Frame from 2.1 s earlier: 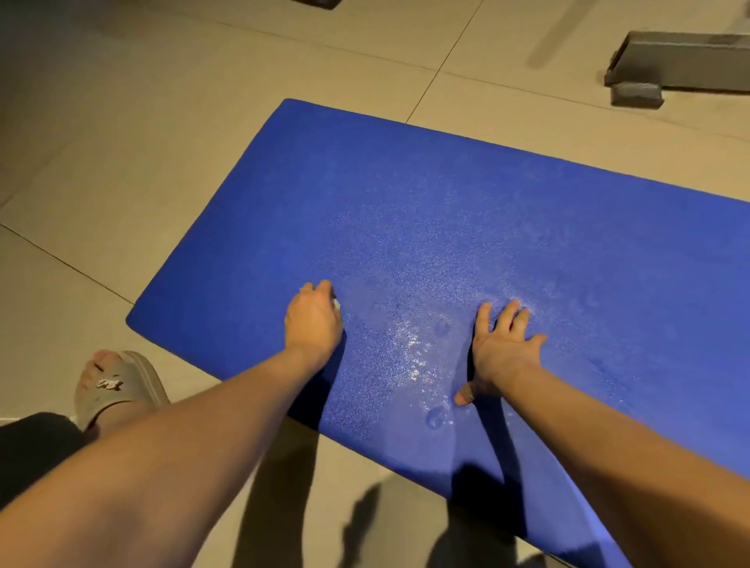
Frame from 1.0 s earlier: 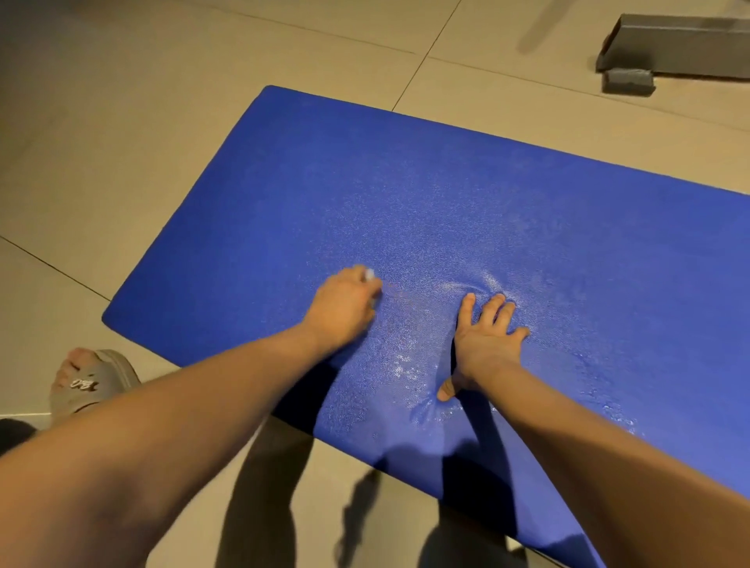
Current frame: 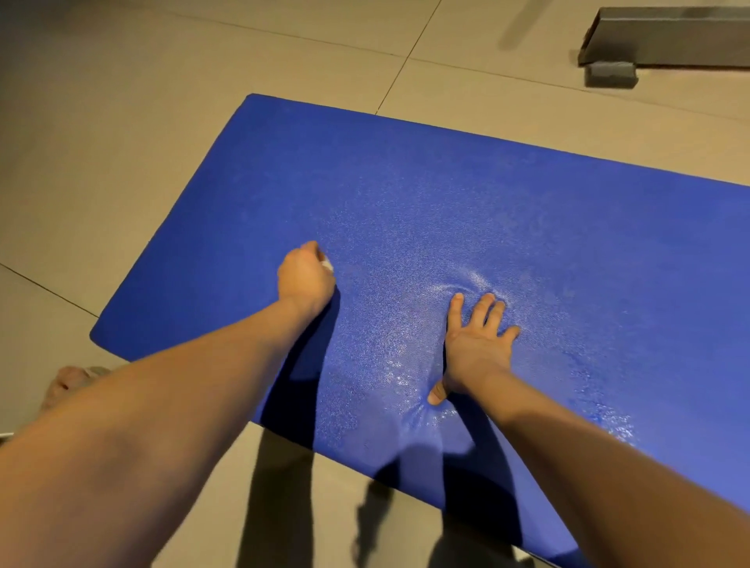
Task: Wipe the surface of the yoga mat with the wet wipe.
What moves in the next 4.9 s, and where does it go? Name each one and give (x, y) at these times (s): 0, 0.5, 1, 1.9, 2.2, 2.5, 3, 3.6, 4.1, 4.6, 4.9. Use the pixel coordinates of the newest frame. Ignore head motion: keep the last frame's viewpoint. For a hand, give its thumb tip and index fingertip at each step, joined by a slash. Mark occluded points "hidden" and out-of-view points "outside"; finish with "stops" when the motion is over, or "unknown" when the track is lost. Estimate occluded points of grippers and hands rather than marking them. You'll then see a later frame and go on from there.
crumpled white wet wipe: (327, 265) (322, 288) (413, 307) (412, 318) (429, 336) (497, 349) (427, 345) (377, 375) (416, 378) (479, 420) (414, 400)
left hand: (318, 265)/(320, 266) (317, 291)/(320, 292) (409, 331)/(413, 331) (408, 324)/(407, 325) (420, 339)/(422, 341) (495, 376)/(497, 378) (446, 362)/(440, 363) (373, 377)/(368, 379) (426, 406)/(420, 399) (486, 431)/(480, 428) (423, 428)/(414, 415)
right hand: (426, 402)/(463, 291) (426, 402)/(465, 291) (443, 394)/(478, 297) (518, 439)/(564, 328) stops

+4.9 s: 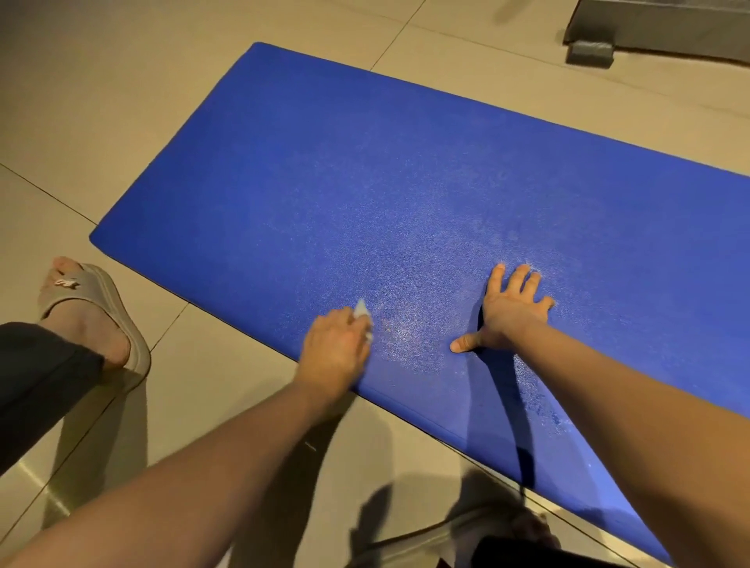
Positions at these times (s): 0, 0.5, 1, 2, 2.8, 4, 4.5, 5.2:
crumpled white wet wipe: (362, 312) (389, 351) (302, 322) (290, 336) (323, 353) (407, 380) (393, 357) (468, 427)
left hand: (366, 334)/(361, 325) (381, 351)/(382, 353) (297, 319)/(294, 314) (290, 338)/(286, 337) (326, 355)/(325, 356) (411, 399)/(416, 389) (384, 359)/(384, 350) (461, 420)/(464, 409)
right hand: (447, 350)/(501, 263) (435, 445)/(475, 341) (438, 440)/(471, 339) (434, 443)/(469, 338) (432, 440)/(469, 338) (447, 452)/(479, 383) (530, 464)/(585, 428) (556, 492)/(595, 450)

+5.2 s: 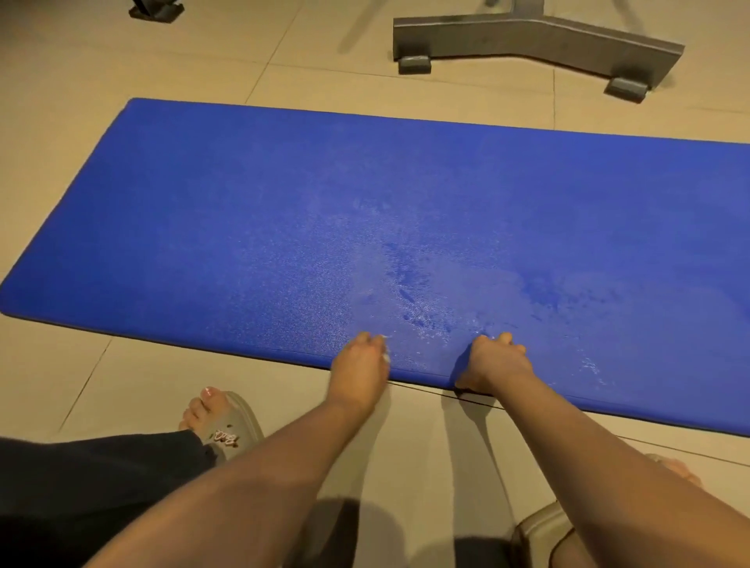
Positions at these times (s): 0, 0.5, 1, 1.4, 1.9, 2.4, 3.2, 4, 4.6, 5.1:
crumpled white wet wipe: (386, 356) (421, 351) (346, 319) (421, 317) (378, 304) (337, 285) (341, 270) (336, 254) (355, 251) (437, 253)
left hand: (377, 351)/(381, 345) (416, 353)/(417, 355) (342, 320)/(343, 326) (416, 334)/(420, 330) (374, 306)/(377, 312) (334, 286)/(327, 288) (337, 268)/(335, 278) (327, 254)/(330, 259) (347, 252)/(345, 255) (427, 259)/(430, 262)
right hand: (460, 380)/(483, 343) (445, 373)/(489, 314) (445, 359)/(486, 284) (444, 358)/(485, 284) (443, 357)/(484, 282) (443, 357)/(484, 280) (443, 358)/(483, 279) (443, 357)/(484, 277) (459, 282)/(483, 251) (478, 303)/(493, 228)

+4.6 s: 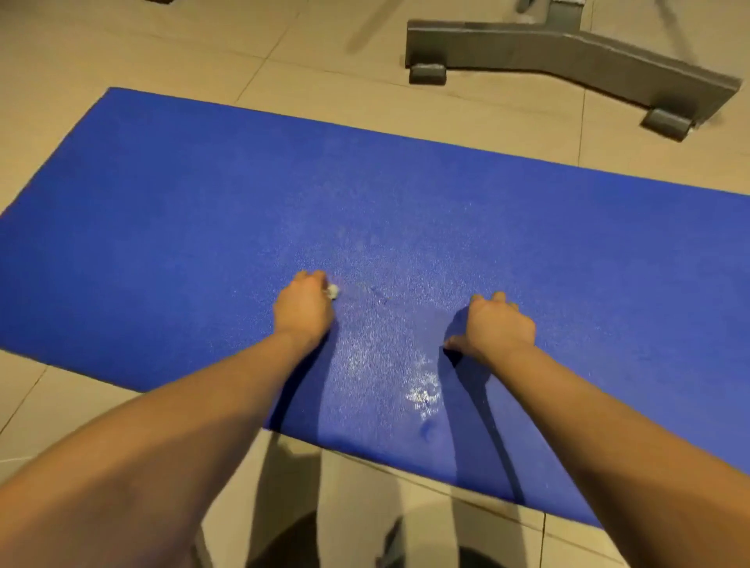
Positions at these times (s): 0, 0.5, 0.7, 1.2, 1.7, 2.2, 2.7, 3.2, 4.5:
crumpled white wet wipe: (332, 292) (425, 304) (385, 293) (423, 289) (347, 230) (348, 252) (487, 281) (389, 273) (484, 347)
left hand: (323, 292)/(321, 295) (413, 311)/(416, 313) (376, 298)/(376, 296) (412, 292)/(413, 293) (338, 234)/(338, 236) (341, 253)/(339, 260) (482, 285)/(485, 287) (385, 274)/(378, 282) (480, 345)/(478, 344)
right hand: (447, 345)/(478, 308) (466, 370)/(494, 279) (465, 370)/(494, 278) (463, 370)/(493, 277) (465, 370)/(493, 277) (466, 369)/(492, 277) (529, 392)/(564, 298) stops

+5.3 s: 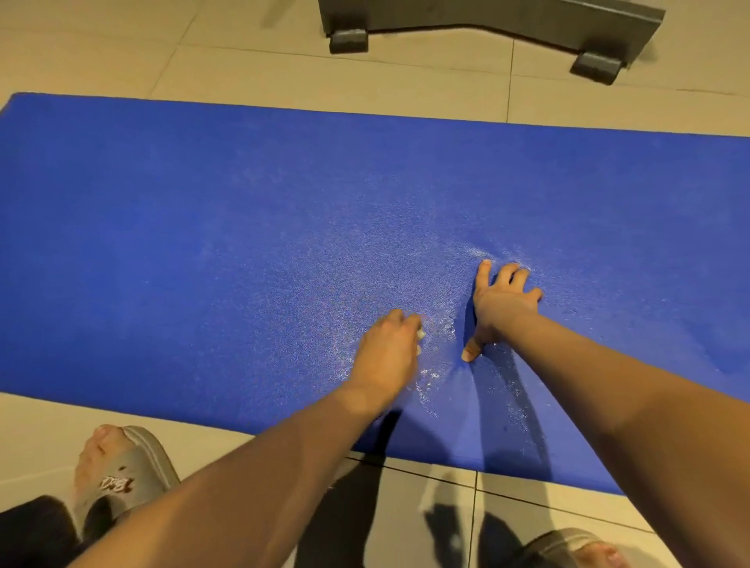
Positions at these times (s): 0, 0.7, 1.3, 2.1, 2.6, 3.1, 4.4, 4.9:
crumpled white wet wipe: (420, 336) (438, 351) (336, 340) (333, 363) (360, 386) (412, 401) (277, 417) (374, 442)
left hand: (414, 333)/(414, 333) (426, 353)/(431, 351) (331, 345)/(335, 347) (329, 361)/(332, 368) (350, 390)/(353, 383) (405, 405)/(405, 396) (271, 423)/(276, 421) (363, 453)/(369, 446)
right hand: (459, 361)/(489, 258) (459, 361)/(488, 257) (460, 366)/(495, 286) (457, 439)/(477, 327) stops

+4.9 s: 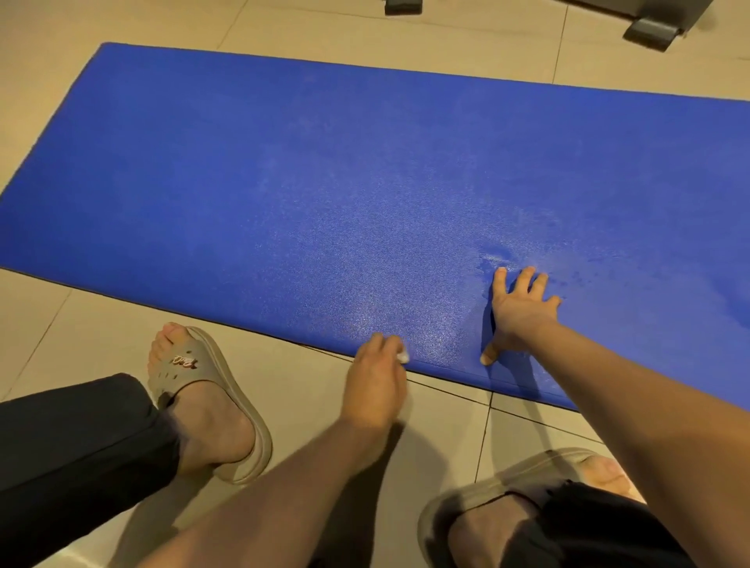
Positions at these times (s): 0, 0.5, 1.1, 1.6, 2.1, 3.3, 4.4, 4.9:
crumpled white wet wipe: (402, 355) (432, 369) (393, 338) (417, 353) (412, 348) (567, 378) (467, 325) (579, 345)
left hand: (391, 363)/(397, 357) (426, 372)/(432, 367) (391, 351)/(390, 343) (405, 350)/(413, 350) (390, 344)/(384, 274) (410, 359)/(394, 274) stops
right hand: (475, 365)/(503, 266) (475, 364)/(503, 265) (491, 351)/(502, 323) (411, 365)/(419, 356) (416, 351)/(419, 348) (572, 384)/(575, 385) (472, 323)/(473, 325) (589, 345)/(588, 345)

